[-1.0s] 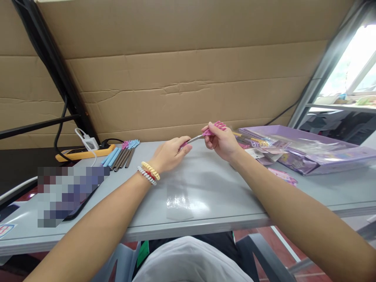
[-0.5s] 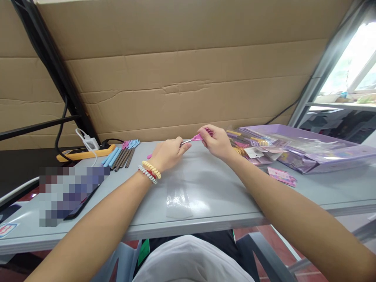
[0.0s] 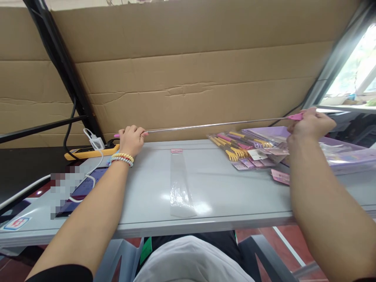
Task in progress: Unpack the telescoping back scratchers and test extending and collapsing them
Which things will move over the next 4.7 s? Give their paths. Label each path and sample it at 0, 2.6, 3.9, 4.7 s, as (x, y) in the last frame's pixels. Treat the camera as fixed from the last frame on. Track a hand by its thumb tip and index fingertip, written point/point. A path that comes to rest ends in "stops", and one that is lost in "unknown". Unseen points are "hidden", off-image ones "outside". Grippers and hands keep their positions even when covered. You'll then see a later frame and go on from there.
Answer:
pink telescoping back scratcher: (211, 125) (201, 138) (220, 129) (208, 129)
left hand: (148, 132)/(146, 135) (177, 147)/(175, 151) (206, 148)/(204, 150) (191, 146)/(191, 149)
right hand: (314, 108)/(301, 113) (234, 127)/(233, 129) (234, 112)/(236, 118) (209, 122)/(206, 133)

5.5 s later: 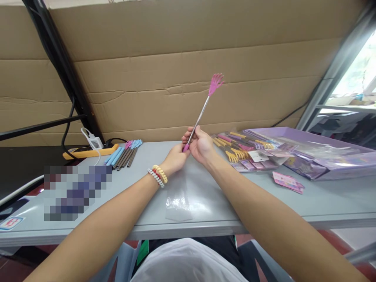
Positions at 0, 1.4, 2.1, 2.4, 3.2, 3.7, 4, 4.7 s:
pink telescoping back scratcher: (201, 114) (207, 113) (213, 121) (216, 121) (210, 113) (223, 123) (264, 109) (249, 128)
pink handle grip: (186, 147) (190, 149) (195, 147) (198, 146) (188, 145) (195, 148) (186, 152) (179, 145)
left hand: (191, 152)/(189, 153) (208, 161)/(195, 153) (208, 155)/(197, 158) (208, 152)/(197, 157) (209, 164)/(197, 151) (213, 151)/(197, 159) (205, 148)/(190, 163) (179, 150)/(186, 151)
right hand: (197, 126)/(191, 129) (204, 117)/(200, 123) (205, 128)/(204, 129) (209, 127)/(208, 128) (205, 122)/(198, 129) (221, 121)/(217, 125) (253, 116)/(252, 115) (239, 118)/(230, 128)

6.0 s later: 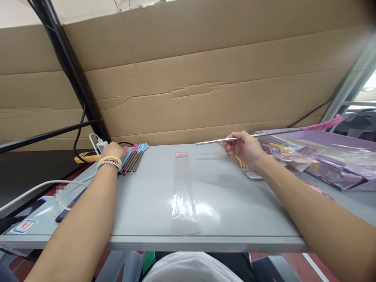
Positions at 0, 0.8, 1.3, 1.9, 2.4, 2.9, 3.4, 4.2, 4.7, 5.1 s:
pink telescoping back scratcher: (264, 134) (265, 134) (249, 138) (198, 144) (192, 158) (194, 152) (191, 156) stops
left hand: (129, 148)/(118, 151) (124, 152)/(114, 153) (194, 151)/(194, 149) (180, 151)/(172, 157) (192, 156)/(183, 158) (198, 154)/(195, 158) (199, 157)/(199, 160) (196, 156)/(193, 162) (197, 154)/(193, 161) (201, 154)/(197, 159)
right hand: (231, 135)/(228, 141) (227, 138)/(224, 144) (214, 141)/(212, 150) (242, 125)/(243, 129) (209, 142)/(217, 156) (206, 152)/(206, 147) (205, 154)/(207, 157) (202, 155)/(205, 160) (202, 155)/(203, 157) (204, 155)/(203, 153)

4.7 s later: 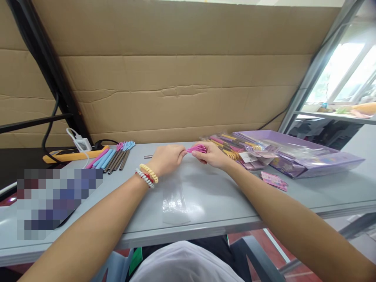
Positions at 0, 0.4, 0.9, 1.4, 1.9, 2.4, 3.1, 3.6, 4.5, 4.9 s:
pink telescoping back scratcher: (177, 153) (179, 152) (184, 143) (204, 131) (194, 131) (191, 135) (187, 135) (173, 152) (180, 154) (180, 155)
left hand: (186, 151)/(182, 158) (190, 151)/(186, 156) (188, 144)/(182, 148) (160, 138)/(147, 146) (135, 130)/(132, 140) (135, 132)/(132, 141) (147, 131)/(140, 143) (191, 156)/(181, 152) (180, 156)/(172, 160) (176, 157)/(180, 158)
right hand: (191, 152)/(191, 154) (193, 151)/(191, 150) (203, 134)/(202, 138) (270, 117)/(272, 122) (267, 123)/(274, 121) unknown

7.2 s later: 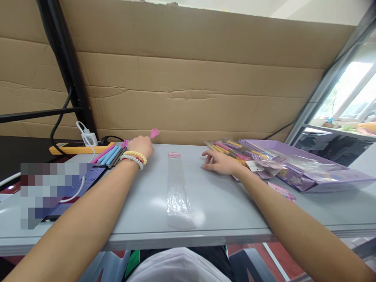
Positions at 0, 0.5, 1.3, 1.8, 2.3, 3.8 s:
pink telescoping back scratcher: (143, 143) (120, 148) (121, 151) stops
clear plastic sleeve: (177, 191) (177, 191) (177, 191) (183, 194) (195, 215) (194, 209)
pink label card: (175, 155) (175, 155) (175, 155) (179, 159) (191, 167) (195, 160)
left hand: (152, 148)/(148, 146) (126, 147)/(121, 145) (169, 152)/(168, 152) (179, 170)/(180, 159) (190, 191)/(190, 165) (190, 162)/(193, 154)
right hand: (204, 166)/(202, 157) (203, 167)/(202, 160) (209, 158)/(207, 156) (215, 155)/(215, 155) (195, 167)/(193, 167) (198, 159)/(200, 162)

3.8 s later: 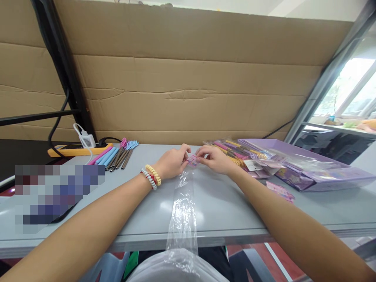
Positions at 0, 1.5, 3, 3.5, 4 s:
clear plastic sleeve: (183, 210) (175, 210) (192, 213) (190, 214) (188, 217)
pink label card: (192, 160) (202, 157) (197, 157) (201, 163) (262, 172)
left hand: (187, 162)/(190, 154) (179, 163)/(186, 157) (187, 164)/(188, 160) (182, 169)/(185, 168) (179, 168)/(183, 170)
right hand: (195, 159)/(197, 162) (205, 154)/(206, 157) (201, 157)/(203, 159) (205, 160)/(203, 163) (258, 169)/(259, 170)

